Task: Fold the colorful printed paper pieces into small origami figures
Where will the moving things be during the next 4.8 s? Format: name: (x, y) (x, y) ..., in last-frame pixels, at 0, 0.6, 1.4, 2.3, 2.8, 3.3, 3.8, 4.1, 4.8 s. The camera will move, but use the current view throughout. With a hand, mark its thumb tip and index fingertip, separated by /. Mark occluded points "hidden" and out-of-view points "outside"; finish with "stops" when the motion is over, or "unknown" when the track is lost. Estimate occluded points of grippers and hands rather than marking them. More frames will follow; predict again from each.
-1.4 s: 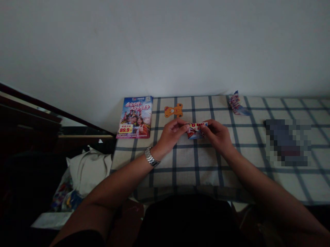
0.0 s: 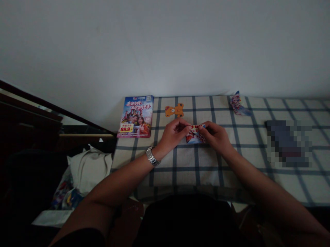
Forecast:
left hand: (193, 128)/(189, 128) (193, 128)/(188, 128) (194, 130)/(193, 129) (194, 131)/(193, 129) (191, 125)/(190, 129) (188, 123)/(191, 125) (193, 128)/(189, 129) stops

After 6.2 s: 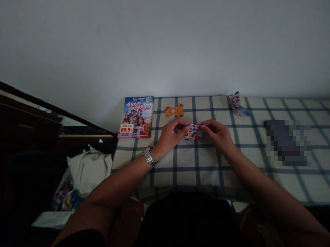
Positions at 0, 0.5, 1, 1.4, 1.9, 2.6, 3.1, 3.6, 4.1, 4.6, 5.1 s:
colorful printed folded paper: (193, 132) (194, 132) (194, 133) (196, 134) (196, 136) (198, 137) (197, 133) (198, 132) (195, 137) (193, 134) (195, 132)
left hand: (190, 128)/(189, 126) (191, 128)/(189, 125) (191, 128)/(189, 125) (192, 129)/(190, 127) (192, 132)/(192, 129) (193, 133)/(191, 130) (194, 132)/(190, 129) (193, 131)/(189, 128) (195, 134)/(193, 134) (194, 129)/(188, 131) (197, 135)/(190, 136)
right hand: (200, 126)/(200, 127) (201, 126)/(201, 129) (203, 125)/(200, 128) (198, 128)/(198, 132) (197, 130)/(198, 136) (201, 127)/(203, 136) (196, 132)/(197, 135) (196, 133)/(198, 135) (193, 140)/(197, 142) (193, 137)/(196, 134) (194, 136)/(197, 136)

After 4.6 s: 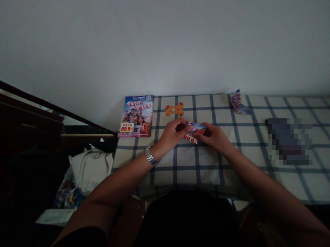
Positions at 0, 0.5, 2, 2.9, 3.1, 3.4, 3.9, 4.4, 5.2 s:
colorful printed folded paper: (193, 132) (196, 130) (192, 125) (190, 126) (191, 126) (193, 124) (193, 124) (194, 126) (192, 127)
left hand: (194, 128)/(189, 130) (197, 134)/(190, 134) (193, 127)/(189, 126) (193, 128)/(190, 127) (193, 127)/(190, 127) (187, 120)/(188, 126) (192, 125)/(190, 124) (189, 128)/(190, 125) (189, 138)/(192, 133)
right hand: (193, 135)/(196, 133) (194, 135)/(198, 135) (195, 136)/(194, 133) (197, 131)/(197, 134) (198, 130)/(198, 133) (199, 129)/(200, 131) (200, 128)/(200, 130) (200, 128)/(199, 126) (198, 134)/(195, 130)

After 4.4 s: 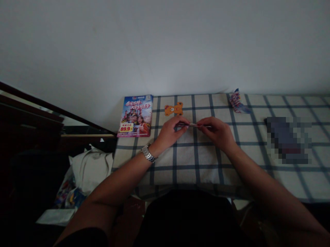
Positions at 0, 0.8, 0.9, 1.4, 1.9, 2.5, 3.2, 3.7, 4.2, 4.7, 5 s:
left hand: (188, 127)/(189, 125) (188, 138)/(191, 132) (188, 138)/(191, 132) (189, 138)/(191, 133) (189, 136)/(189, 133) (189, 129)/(188, 127) (188, 127)/(186, 126) (188, 127)/(186, 126) (188, 127)/(187, 125) stops
right hand: (200, 127)/(198, 126) (198, 133)/(194, 129) (196, 135)/(193, 131) (196, 136)/(193, 133) (199, 135)/(195, 133) (198, 128)/(197, 129) (197, 125)/(196, 124) (196, 125)/(194, 125) (194, 127)/(192, 121) (194, 129)/(193, 124) (195, 129)/(194, 124)

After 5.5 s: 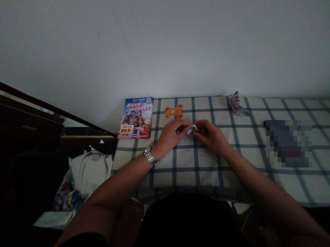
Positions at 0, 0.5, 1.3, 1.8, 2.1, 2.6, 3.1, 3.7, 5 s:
right hand: (194, 134)/(194, 125) (196, 130)/(197, 131) (197, 130)/(196, 132) (196, 132)/(195, 133) (197, 130)/(197, 133) (200, 128)/(199, 131) (201, 128)/(201, 131) (201, 129)/(200, 131) (199, 130)/(199, 133)

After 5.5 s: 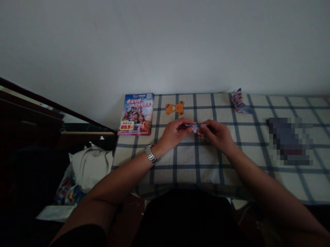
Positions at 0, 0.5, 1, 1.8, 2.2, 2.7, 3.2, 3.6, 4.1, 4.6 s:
left hand: (195, 129)/(196, 125) (193, 124)/(191, 128) (191, 122)/(191, 128) (190, 125)/(188, 125) (187, 126)/(187, 127) (192, 128)/(192, 125) (193, 128)/(190, 128) (193, 129)/(190, 129) (194, 129)/(195, 127) (192, 126)/(191, 125)

